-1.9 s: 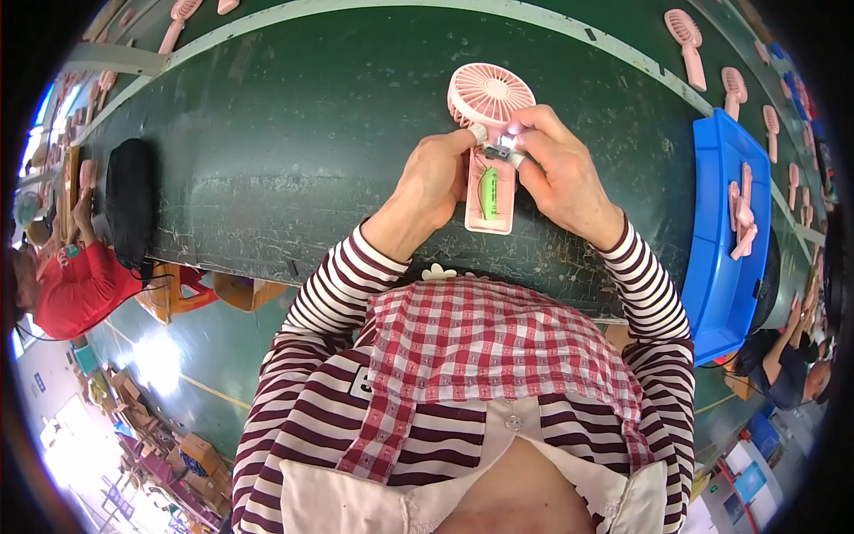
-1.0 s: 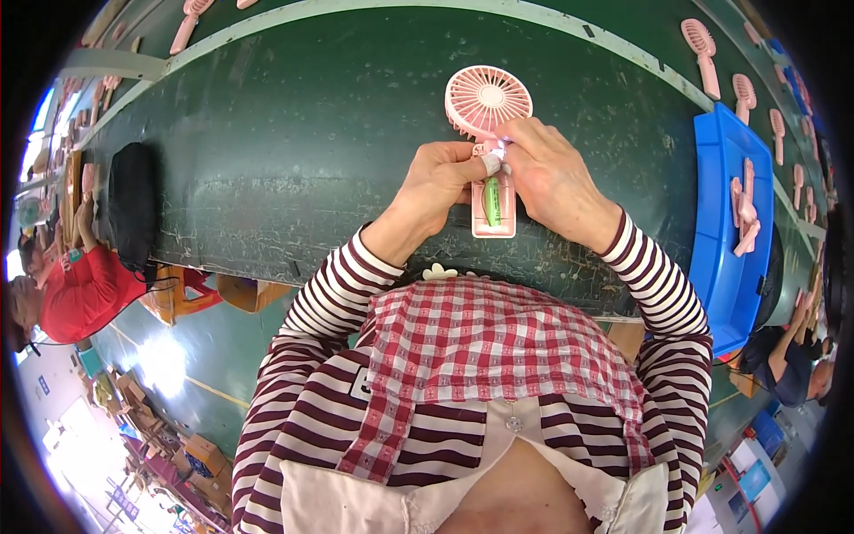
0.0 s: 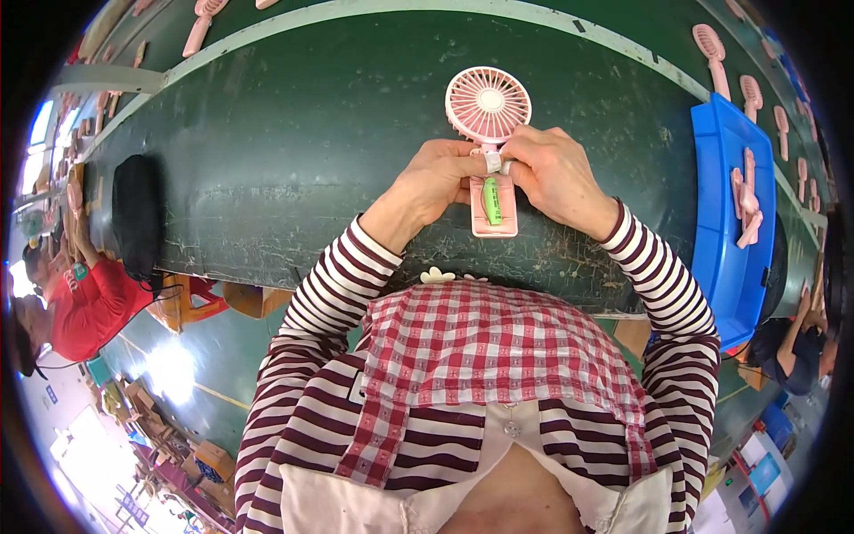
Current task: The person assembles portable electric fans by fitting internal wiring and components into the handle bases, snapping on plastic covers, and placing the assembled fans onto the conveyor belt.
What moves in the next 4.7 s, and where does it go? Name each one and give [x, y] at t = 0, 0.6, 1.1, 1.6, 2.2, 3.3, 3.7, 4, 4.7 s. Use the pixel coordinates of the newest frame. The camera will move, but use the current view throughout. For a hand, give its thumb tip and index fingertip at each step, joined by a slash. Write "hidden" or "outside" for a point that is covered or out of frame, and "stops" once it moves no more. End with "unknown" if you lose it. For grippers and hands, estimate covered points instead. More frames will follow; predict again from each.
pink handheld fan: [491, 138] [457, 87] [453, 90] [454, 88] [457, 85] [456, 83] [458, 82] [461, 85] [463, 92]
left hand: [494, 156]/[500, 161] [480, 114]/[484, 100] [472, 108]/[478, 94] [470, 106]/[479, 94] [466, 102]/[478, 93] [470, 103]/[480, 91] [471, 104]/[481, 95] [472, 106]/[483, 97] [477, 113]/[486, 108]
right hand: [514, 165]/[511, 161] [480, 142]/[496, 121] [496, 135]/[501, 124] [489, 130]/[507, 104] [489, 132]/[519, 88] [495, 128]/[502, 113] [497, 142]/[495, 129] [508, 156]/[491, 140] [526, 168]/[505, 143]

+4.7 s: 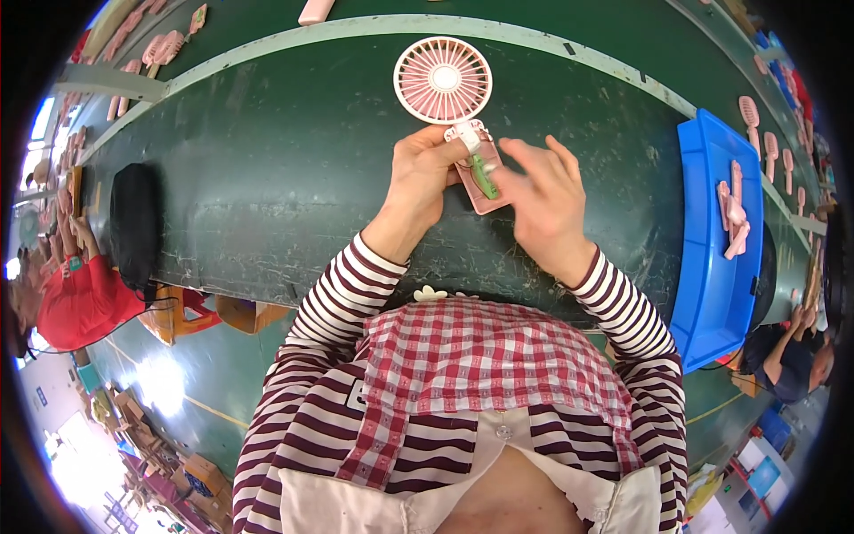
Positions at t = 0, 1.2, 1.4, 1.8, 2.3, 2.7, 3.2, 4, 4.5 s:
pink handheld fan: [458, 116] [482, 136] [483, 133] [483, 137] [469, 140] [472, 157] [473, 161] [496, 164] [503, 163]
pink handle cover: hidden hidden hidden hidden hidden [754, 246] [739, 247] [569, 202] [512, 200]
left hand: [471, 137]/[479, 132] [481, 156]/[493, 157] [479, 155]/[491, 154] [481, 155]/[491, 155] [476, 164]/[483, 159] [473, 168]/[486, 166] [460, 172]/[470, 172] [489, 164]/[505, 173] [490, 151]/[515, 170]
right hand: [516, 190]/[497, 167] [513, 230]/[493, 204] [493, 247]/[471, 213] [494, 235]/[477, 203] [471, 246]/[466, 202] [700, 190]/[708, 177] [725, 216]/[732, 220] [567, 212]/[584, 171] [516, 205]/[526, 175]

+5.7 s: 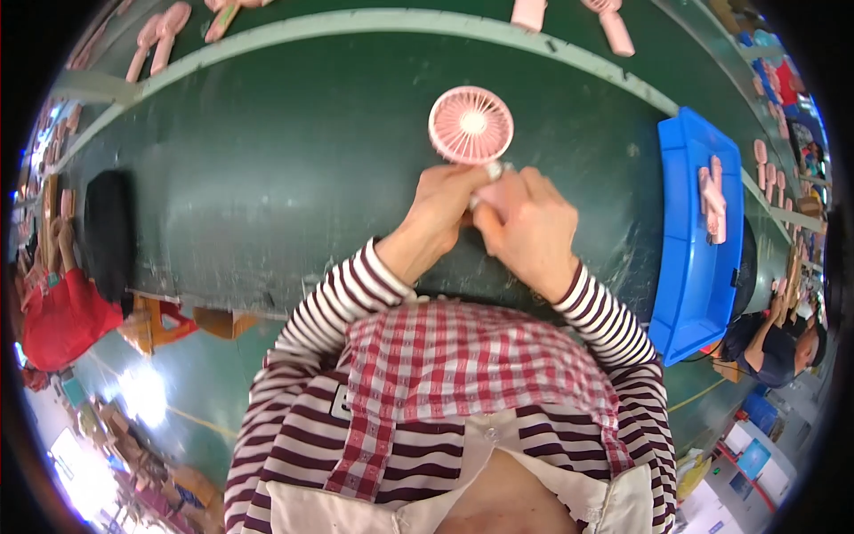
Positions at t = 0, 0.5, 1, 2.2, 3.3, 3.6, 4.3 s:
pink handheld fan: [482, 152] [463, 167] [457, 162] [456, 131] [468, 128] [463, 132] [475, 117]
pink handle cover: [502, 198] [486, 218] [478, 213] [491, 192] [495, 188] [490, 188] [489, 165]
left hand: [490, 167]/[497, 174] [475, 174]/[482, 175] [465, 173]/[473, 169] [484, 164]/[498, 136] [489, 154]/[502, 142] [481, 155]/[494, 141] [479, 150]/[494, 132]
right hand: [490, 207]/[505, 189] [477, 214]/[499, 181] [485, 213]/[501, 199] [488, 205]/[501, 199] [472, 193]/[482, 182] [470, 189]/[481, 178] [479, 168]/[477, 156]

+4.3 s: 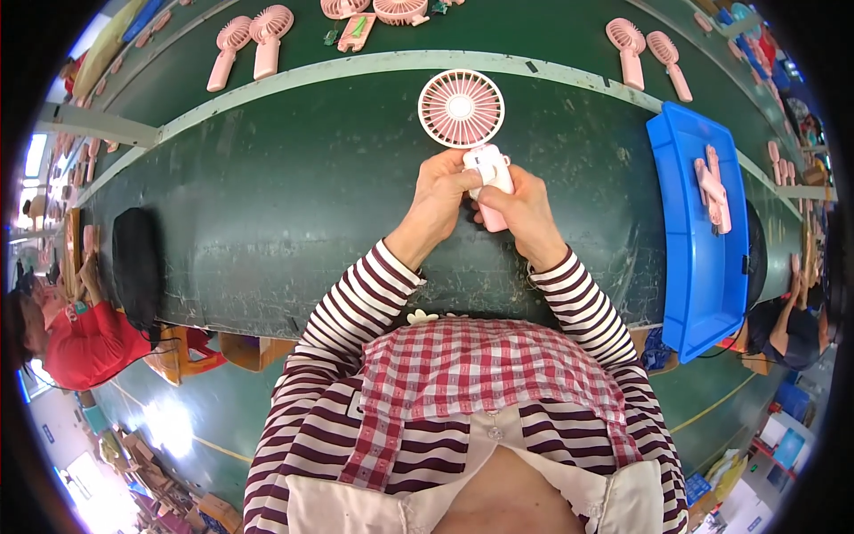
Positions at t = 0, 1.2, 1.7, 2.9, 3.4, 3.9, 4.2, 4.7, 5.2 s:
pink handheld fan: [474, 143] [707, 84] stops
pink handle cover: [491, 187] [712, 105] stops
pink handheld fan with open handle: [403, 9] outside [463, 0] [571, 200] [554, 179] [525, 226] [549, 238] [589, 199] [599, 209]
pink handheld fan with open handle: [351, 20] outside [395, 12] [386, 23] outside [672, 84] stops
left hand: [478, 173]/[490, 155] [400, 44]/[384, 31] [390, 20]/[388, 25] [392, 6]/[394, 6] outside unknown
right hand: [479, 191]/[477, 179] [431, 19]/outside [452, 23]/[478, 5] [549, 159]/[538, 139] [550, 166]/[529, 141] [537, 151]/[521, 131] [536, 141]/[523, 123] [568, 160]/[549, 133] [576, 176]/[562, 136]

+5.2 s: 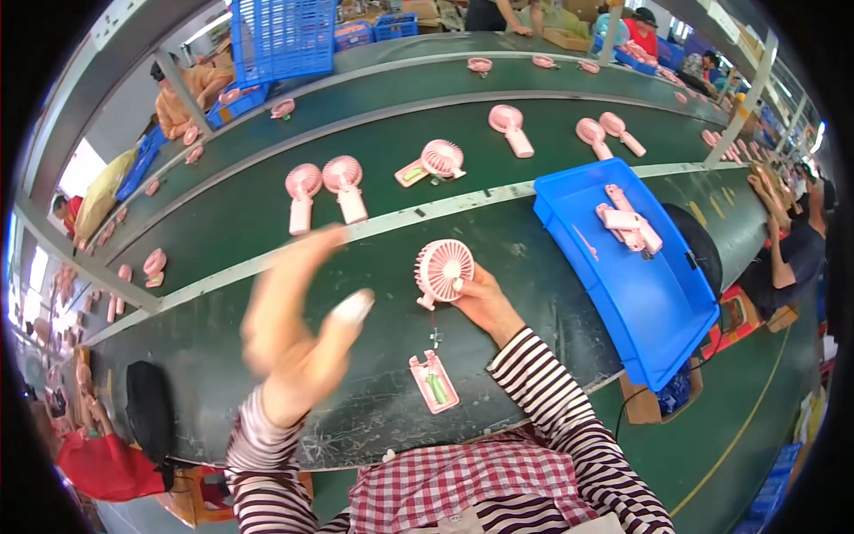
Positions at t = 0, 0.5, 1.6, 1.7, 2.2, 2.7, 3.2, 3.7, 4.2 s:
pink handheld fan with open handle: [442, 292] [440, 274] [415, 316] [415, 316] [416, 311] [396, 319] [409, 327] [403, 318] [411, 326]
left hand: [350, 307]/[314, 242] [439, 360]/[402, 321] [423, 343]/[428, 332] [422, 343]/[426, 330] [416, 327]/[420, 329] [393, 319]/[409, 327] [407, 333]/[423, 336] [400, 324]/[417, 321] [400, 331]/[419, 332]
right hand: [459, 278]/[445, 252] [457, 267]/[446, 246] [432, 298]/[430, 271] [432, 299]/[427, 273] [433, 291]/[426, 273] [433, 327]/[427, 309] [428, 346]/[424, 338] [426, 355]/[424, 348] [431, 337]/[423, 328]

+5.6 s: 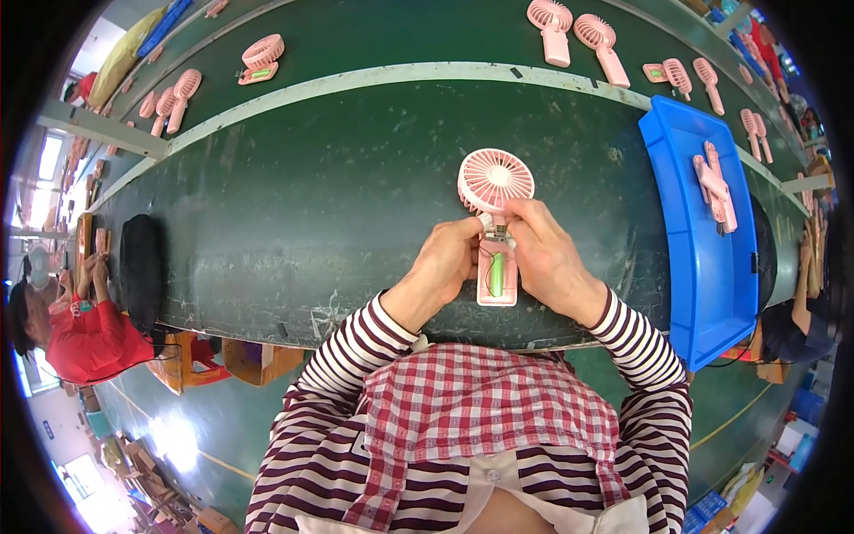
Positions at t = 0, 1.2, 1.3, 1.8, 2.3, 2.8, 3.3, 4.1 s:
pink handheld fan with open handle: [496, 216] [501, 229] [499, 227] [468, 172] [463, 172] [462, 169] [467, 172] [472, 181]
left hand: [481, 216]/[502, 224] [495, 236]/[507, 239] [498, 234]/[509, 237] [483, 199]/[490, 185] [479, 194]/[484, 181] [479, 192]/[483, 179] [483, 191]/[490, 178] [478, 197]/[485, 189]
right hand: [518, 246]/[510, 225] [520, 253]/[519, 245] [521, 249]/[518, 241] [486, 228]/[500, 209] [488, 219]/[502, 202] [490, 217]/[496, 208] [503, 208]/[522, 187] [512, 229]/[527, 182]

